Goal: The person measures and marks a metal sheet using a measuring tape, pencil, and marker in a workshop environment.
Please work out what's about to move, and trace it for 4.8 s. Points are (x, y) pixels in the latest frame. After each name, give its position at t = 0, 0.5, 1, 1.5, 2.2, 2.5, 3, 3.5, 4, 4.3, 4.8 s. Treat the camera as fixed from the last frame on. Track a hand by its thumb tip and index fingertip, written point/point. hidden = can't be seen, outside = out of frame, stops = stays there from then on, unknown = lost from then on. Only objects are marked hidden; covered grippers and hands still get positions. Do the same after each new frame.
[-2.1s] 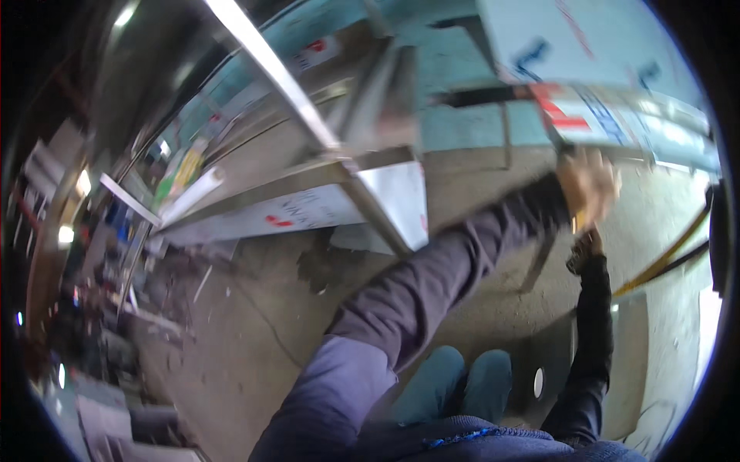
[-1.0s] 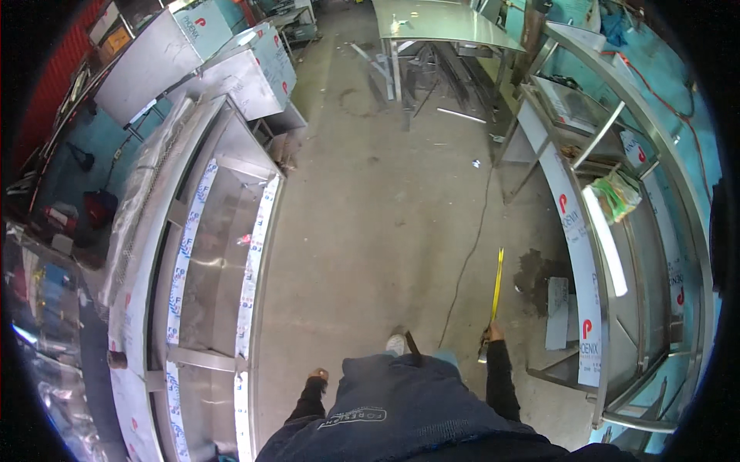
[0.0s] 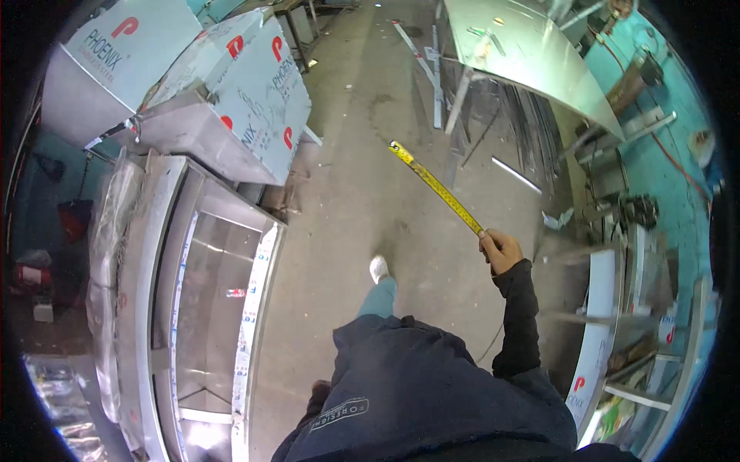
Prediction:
yellow tape measure: (449, 199) (433, 105) (374, 22) (330, 11) (282, 23) (274, 21) (304, 8) (372, 2) outside outside outside
orange pencil: hidden hidden hidden (325, 114) (348, 96) (348, 101) (319, 88) (297, 79) (329, 46) (359, 25) (403, 0)
left hand: (329, 378)/(328, 377) (328, 169)/(332, 172) (342, 201)/(340, 205) (331, 113)/(327, 115) (348, 93)/(351, 98) (349, 97)/(353, 101) (300, 114)/(300, 114) (301, 79)/(298, 82) (331, 47)/(329, 49) (345, 37)/(344, 38) (405, 1)/(403, 3)
right hand: (484, 235)/(486, 252) (445, 125)/(443, 138) (386, 27)/(390, 36) (345, 13)/(351, 17) (297, 18)/(304, 21) (291, 16)/(297, 20) (318, 6)/(321, 10) (375, 6)/(373, 11) outside/(409, 3) outside/(418, 2) outside

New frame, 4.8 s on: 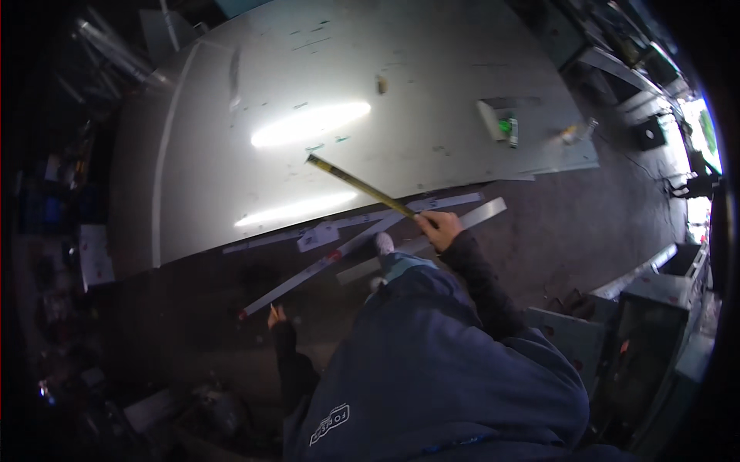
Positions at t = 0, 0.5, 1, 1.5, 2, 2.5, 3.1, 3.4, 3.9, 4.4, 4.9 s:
yellow tape measure: (382, 198) (347, 201) (349, 177) (376, 165) (380, 169) (370, 163) stops
orange pencil: (274, 310) (229, 212) (240, 190) (267, 193) (282, 205) (271, 212) stops
left hand: (280, 305)/(279, 308) (257, 200)/(246, 178) (268, 181)/(276, 172) (277, 190)/(281, 188) (288, 207)/(284, 211) (276, 217)/(273, 220) stops
right hand: (417, 218)/(421, 222) (395, 191)/(405, 197) (420, 173)/(436, 185) (417, 168)/(429, 180) (410, 173)/(418, 175) (401, 176)/(404, 178) stops

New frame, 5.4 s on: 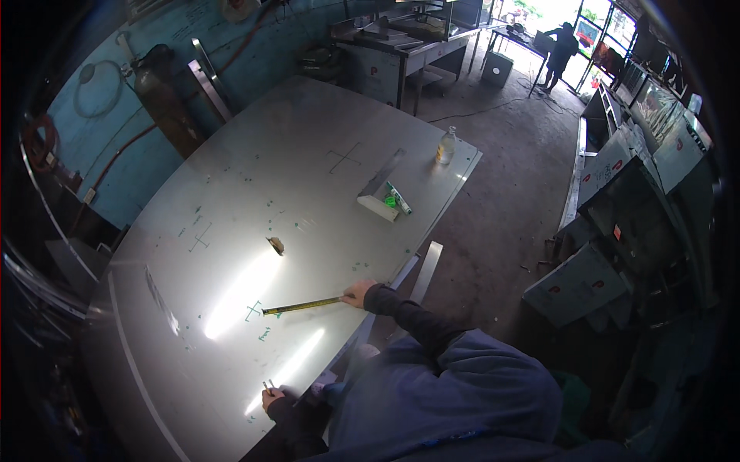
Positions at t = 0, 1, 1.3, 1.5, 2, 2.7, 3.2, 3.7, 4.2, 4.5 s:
yellow tape measure: (312, 304) (381, 340) (453, 331) (485, 339) (493, 340) (537, 239) (538, 146) (516, 100) (515, 67) (513, 58)
orange pencil: (267, 388) (288, 382) (334, 328) (367, 273) (384, 185) (408, 194) hidden hidden hidden hidden
green and white marker: (400, 200) (400, 200) (400, 200) (400, 200) (393, 202) (357, 142) (528, 87) (530, 96) (531, 66) (530, 58)
left hand: (272, 389)/(273, 394) (295, 387)/(291, 382) (333, 338)/(329, 329) (369, 276)/(363, 264) (388, 196)/(376, 192) (338, 159)/(330, 162) (518, 99)/(517, 93) (522, 109)/(523, 110) (526, 74)/(524, 77) (523, 65)/(524, 66)
right hand: (342, 299)/(348, 297) (407, 355)/(413, 364) (463, 350)/(461, 361) (484, 360)/(483, 366) (504, 371)/(501, 381) (539, 254)/(538, 263) (540, 153)/(533, 157) (531, 103)/(533, 111) (531, 72)/(531, 77) (528, 63)/(528, 68)

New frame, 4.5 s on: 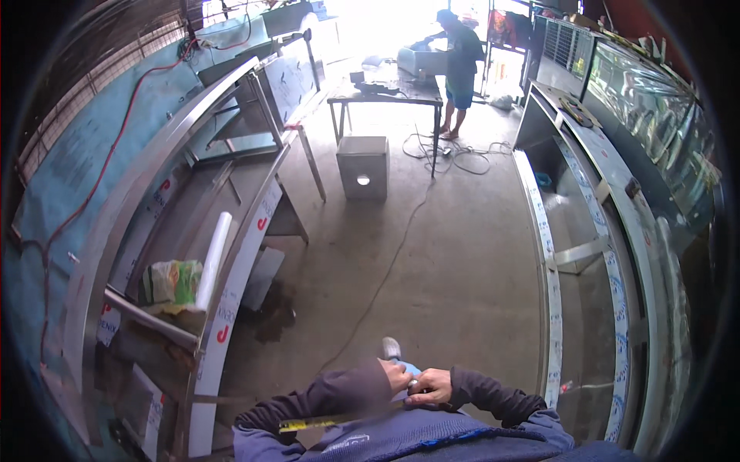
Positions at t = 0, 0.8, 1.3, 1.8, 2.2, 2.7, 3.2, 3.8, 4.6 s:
yellow tape measure: (353, 416) (321, 212) (341, 147) (325, 141) (323, 151) (307, 160) (305, 156) (307, 155) (304, 147)
green and white marker: (413, 385) (338, 166) (293, 117) (304, 104) (318, 121) (309, 121) (310, 131) (310, 140) (314, 129)
left hand: (396, 389)/(401, 379) (324, 189)/(326, 189) (299, 129)/(295, 131) (306, 117)/(304, 117) (310, 124)/(310, 122) (306, 125)/(307, 118) (302, 128)/(304, 126) (302, 140)/(300, 139) (312, 133)/(306, 129)
right hand: (410, 402)/(416, 402) (361, 191)/(365, 196) (362, 148)/(365, 154) (344, 144)/(344, 146) (334, 160)/(334, 162) (322, 168)/(320, 169) (314, 161)/(313, 164) (311, 158)/(311, 159) (306, 148)/(306, 146)

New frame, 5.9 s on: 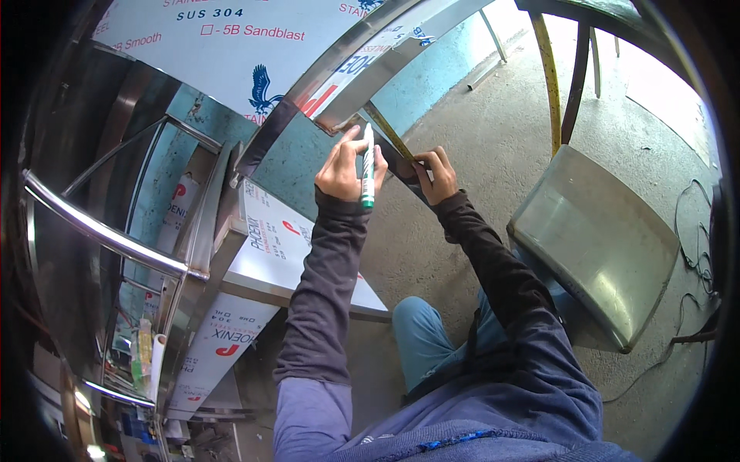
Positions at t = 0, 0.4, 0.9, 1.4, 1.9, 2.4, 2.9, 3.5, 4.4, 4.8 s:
yellow tape measure: (395, 140) (398, 138) (400, 137) (401, 137) (403, 138) (408, 143) (423, 153) (498, 148) (533, 301) (462, 228)
green and white marker: (368, 166) (366, 159) (362, 156) (363, 155) (365, 156) (336, 198) (418, 216) (450, 293) (378, 367) (355, 359)
left hand: (375, 148)/(362, 142) (371, 143)/(359, 137) (369, 142)/(357, 137) (370, 139)/(357, 135) (370, 140)/(357, 135) (350, 176)/(345, 165) (427, 206)/(434, 195) (474, 308)/(468, 280) (389, 382)/(388, 375) (370, 355)/(364, 356)
right hand: (419, 162)/(420, 157) (423, 161)/(422, 156) (425, 158)/(425, 154) (426, 157)/(426, 154) (428, 158)/(426, 154) (435, 168)/(436, 165) (451, 184)/(451, 179) (474, 182)/(470, 172) unknown

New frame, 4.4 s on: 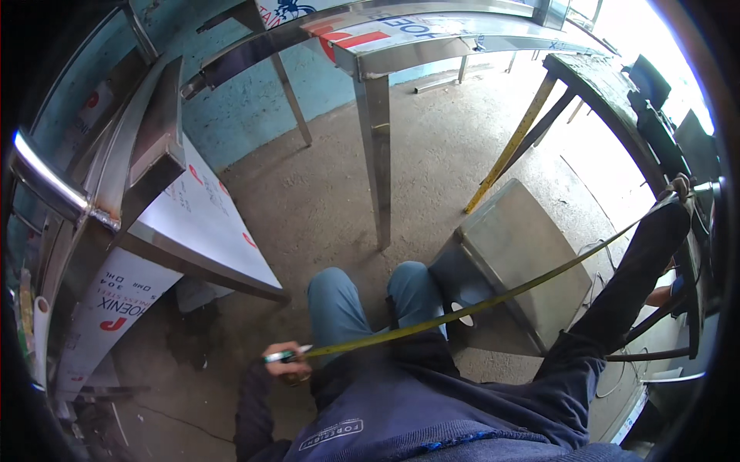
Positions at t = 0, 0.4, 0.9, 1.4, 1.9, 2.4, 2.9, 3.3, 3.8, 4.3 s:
yellow tape measure: (486, 305) (462, 228) (389, 232) (385, 235) (391, 241) (398, 246) (387, 228) (389, 231) (386, 234) (378, 246)
green and white marker: (287, 355) (261, 344) (325, 358) (354, 336) (374, 318) hidden hidden hidden hidden (372, 320)
left hand: (300, 371)/(298, 363) (279, 340)/(271, 341) (348, 349)/(361, 360) (379, 320)/(374, 311) (394, 320)/(393, 322) (390, 330)/(387, 330) (386, 339)/(380, 328) (387, 331)/(383, 324) (386, 328)/(385, 325) (381, 316)/(383, 321)
right hand: (683, 195)/(686, 196) (679, 140)/(682, 134) (464, 164)/(462, 160) (397, 153)/(399, 150) (404, 132)/(405, 125) (409, 128)/(409, 124) (401, 146)/(404, 139) (405, 146)/(408, 142) (400, 142)/(403, 139) (404, 134)/(410, 134)

